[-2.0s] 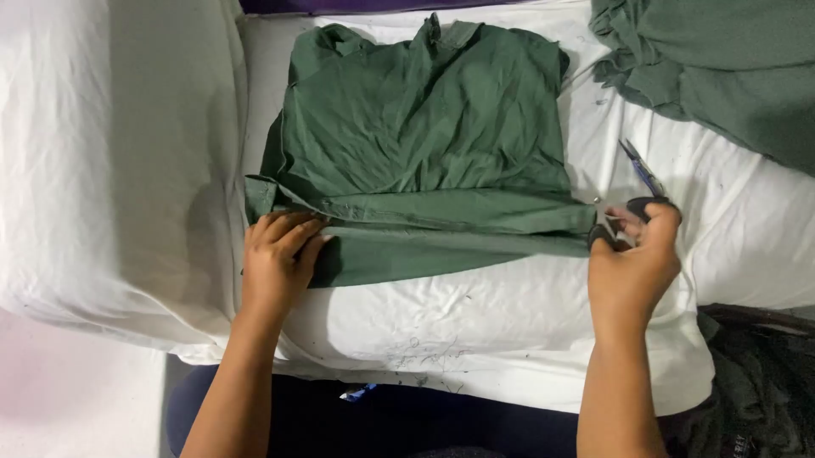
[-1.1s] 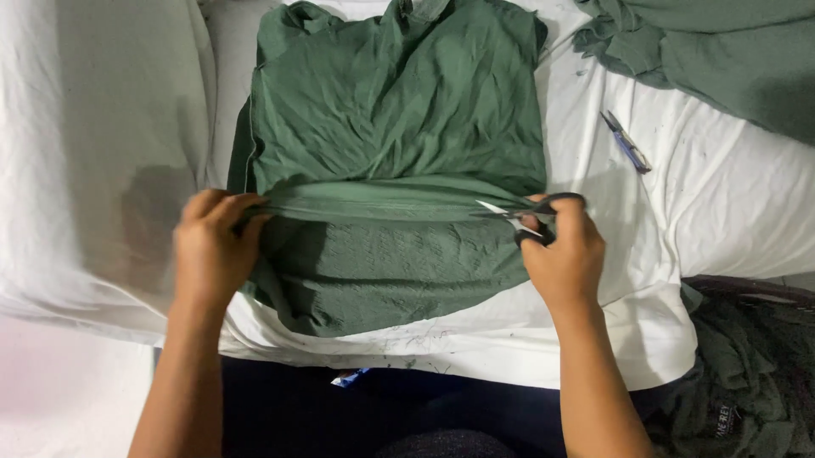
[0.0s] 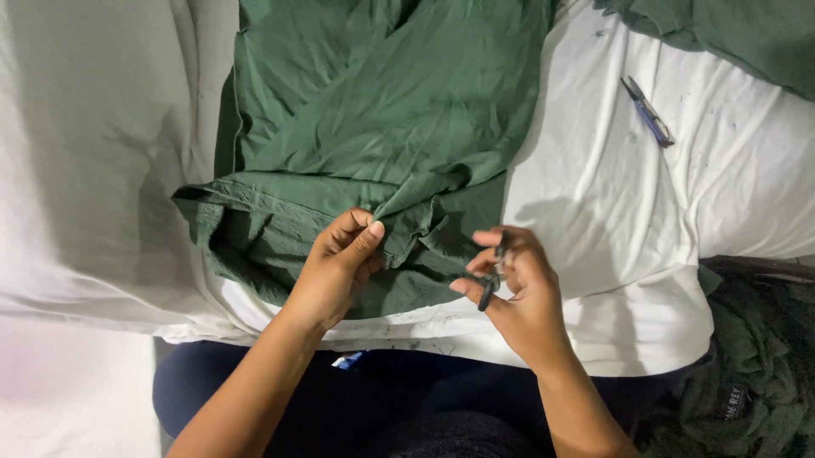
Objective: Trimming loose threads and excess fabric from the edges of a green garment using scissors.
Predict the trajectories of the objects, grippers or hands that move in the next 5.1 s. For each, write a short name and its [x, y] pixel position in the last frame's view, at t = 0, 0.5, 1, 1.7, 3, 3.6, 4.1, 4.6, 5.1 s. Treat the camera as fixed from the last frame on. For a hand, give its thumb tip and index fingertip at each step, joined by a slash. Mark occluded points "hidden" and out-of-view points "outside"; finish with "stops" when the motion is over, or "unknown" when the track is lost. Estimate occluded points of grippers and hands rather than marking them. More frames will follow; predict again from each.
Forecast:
dark green collared shirt: [376, 134] [358, 125] [356, 135] [352, 135] stops
black-handled scissors: [494, 267] [422, 253] [446, 251] [427, 368] [473, 221] [451, 234] [429, 257] [394, 222] [437, 224]
left hand: [378, 222]/[380, 230] [366, 231]/[386, 207] [390, 243]/[391, 224] [370, 234]/[372, 225] [346, 248]/[358, 235] [363, 235]/[353, 222] [369, 238]/[353, 209] [372, 236]/[373, 224] [381, 244]/[376, 230]
right hand: [452, 281]/[476, 250] [401, 255]/[431, 243] [412, 252]/[436, 233] [405, 406]/[414, 369] [439, 223]/[470, 216] [420, 240]/[452, 229] [400, 281]/[419, 228] [386, 236]/[403, 214] [410, 228]/[435, 219]

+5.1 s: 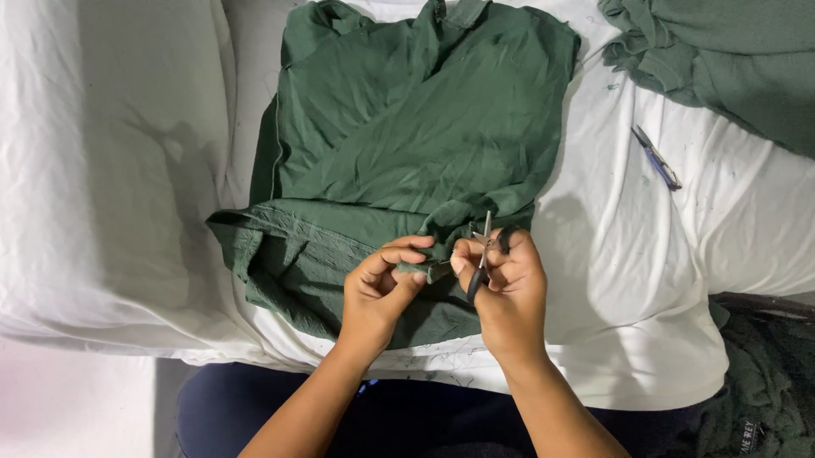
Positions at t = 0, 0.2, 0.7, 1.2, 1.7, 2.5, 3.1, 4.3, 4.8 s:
black-handled scissors: [484, 254] [480, 261] [515, 299] [488, 314] [482, 291] [474, 289] [472, 292] [472, 294] [480, 288]
left hand: [426, 272]/[422, 259] [442, 281]/[431, 265] [455, 294]/[433, 256] [423, 273]/[413, 242] [420, 273]/[415, 250] [426, 277]/[432, 274] [427, 276]/[433, 282] stops
right hand: [456, 258]/[483, 250] [452, 265]/[479, 257] [475, 298]/[507, 288] [465, 327]/[482, 301] [471, 314]/[509, 290] [467, 309]/[506, 291] [473, 310]/[507, 293] [461, 318]/[505, 297] [475, 323]/[513, 285]

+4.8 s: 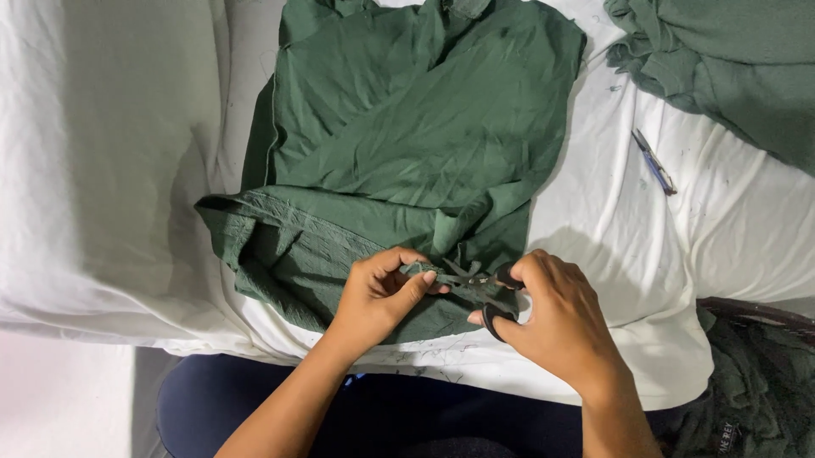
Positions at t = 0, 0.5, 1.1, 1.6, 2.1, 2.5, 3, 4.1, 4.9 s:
dark green collared shirt: [401, 158] [403, 157] [406, 159] [412, 156] [419, 157] [418, 155] [418, 156] [409, 161] [410, 163]
black-handled scissors: [481, 286] [479, 289] [498, 273] [471, 268] [516, 268] [482, 263] [521, 281] [509, 281] [525, 265]
left hand: [434, 276]/[433, 278] [437, 281]/[434, 277] [434, 276]/[434, 267] [417, 266]/[433, 253] [416, 260]/[409, 251] [406, 253]/[402, 251] [405, 253]/[387, 265] [402, 269]/[410, 224] [459, 297]/[451, 280]
right hand: [475, 322]/[516, 285] [480, 312]/[526, 292] [482, 293]/[516, 296] [454, 272]/[474, 263] [483, 265]/[494, 250] [462, 263]/[493, 257] [493, 277]/[521, 271] [476, 278]/[507, 264] [484, 263]/[513, 254]

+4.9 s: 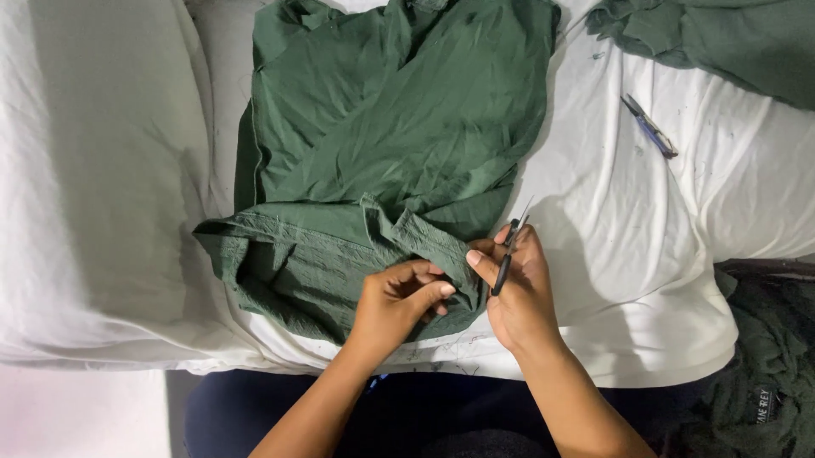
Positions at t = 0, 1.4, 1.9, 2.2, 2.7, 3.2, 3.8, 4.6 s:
dark green collared shirt: [385, 163] [404, 153] [395, 155] [390, 156] [385, 156] [384, 151] [382, 155] [378, 154]
black-handled scissors: [511, 248] [530, 264] [486, 298] [515, 260] [474, 229] [513, 236] [462, 227] [474, 303]
left hand: [450, 288]/[442, 273] [389, 261]/[396, 256] [408, 260]/[376, 280] [407, 275]/[372, 281] [414, 284]/[413, 271] [394, 246]/[353, 263] [393, 250]/[349, 238] [421, 236]/[420, 234]
right hand: [469, 252]/[497, 239] [496, 267]/[526, 250] [456, 308]/[471, 282] [474, 266]/[501, 225] [446, 245]/[469, 214] [482, 244]/[513, 222] [443, 236]/[465, 223] [449, 323]/[454, 311]

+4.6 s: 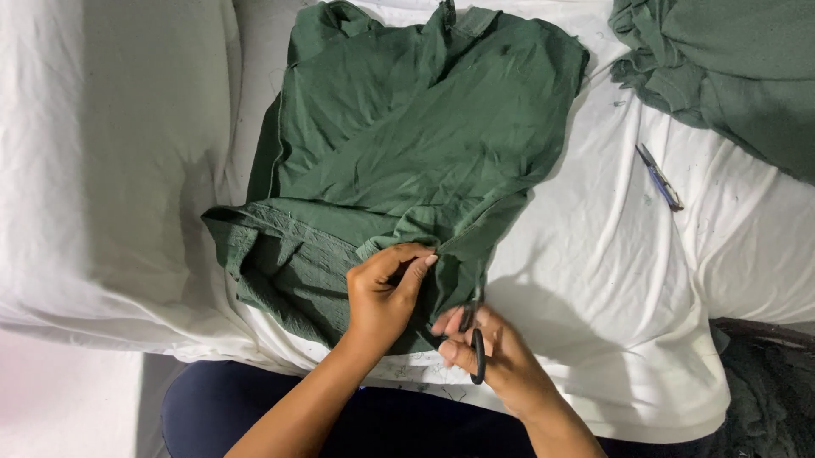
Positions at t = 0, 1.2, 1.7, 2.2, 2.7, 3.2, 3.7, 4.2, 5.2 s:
black-handled scissors: [474, 331] [448, 303] [494, 313] [457, 237] [514, 261] [498, 264] [453, 282] [483, 293] [538, 254]
left hand: [432, 258]/[431, 255] [420, 263]/[423, 266] [431, 289]/[431, 296] [397, 251]/[376, 215] [409, 258]/[409, 239] [426, 271]/[430, 251] [426, 285]/[426, 247] [427, 284]/[425, 248] [422, 283]/[422, 253]
right hand: [447, 347]/[452, 336] [441, 322]/[457, 342] [477, 319]/[473, 323] [432, 254]/[465, 256] [463, 267]/[491, 255] [476, 258]/[509, 250] [440, 276]/[462, 268] [441, 280]/[469, 271] [505, 235]/[536, 239]

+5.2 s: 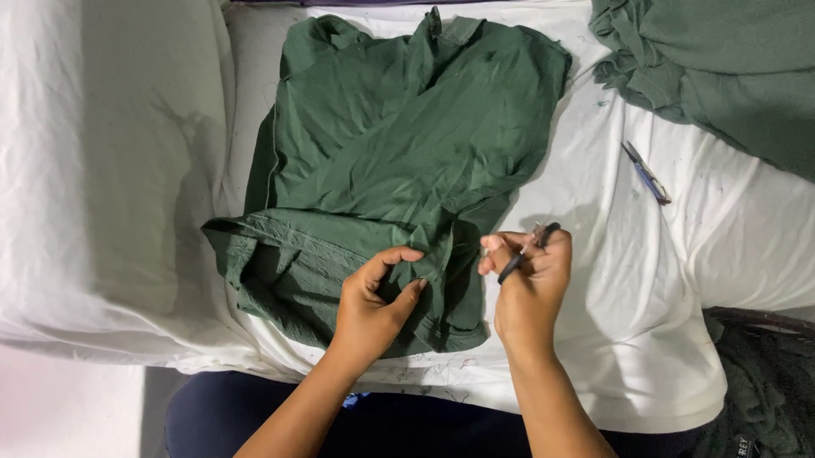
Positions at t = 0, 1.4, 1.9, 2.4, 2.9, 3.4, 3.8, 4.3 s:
dark green collared shirt: [395, 178] [395, 181] [396, 183] [398, 181] [396, 179] [395, 179] [382, 168] [344, 115]
black-handled scissors: [528, 251] [490, 309] [472, 329] [453, 323] [429, 324] [422, 281] [387, 204] [356, 99]
left hand: [418, 284]/[417, 255] [434, 276]/[436, 273] [425, 268]/[436, 262] [415, 267]/[419, 263] [399, 259]/[404, 261] [396, 241]/[401, 245] [355, 164]/[361, 167] [280, 100]/[286, 113]
right hand: [496, 234]/[526, 236] [449, 322]/[473, 281] [435, 342]/[455, 321] [437, 343]/[430, 327] [427, 344]/[425, 370] [411, 294]/[412, 323] [372, 212]/[372, 245] [340, 120]/[344, 138]

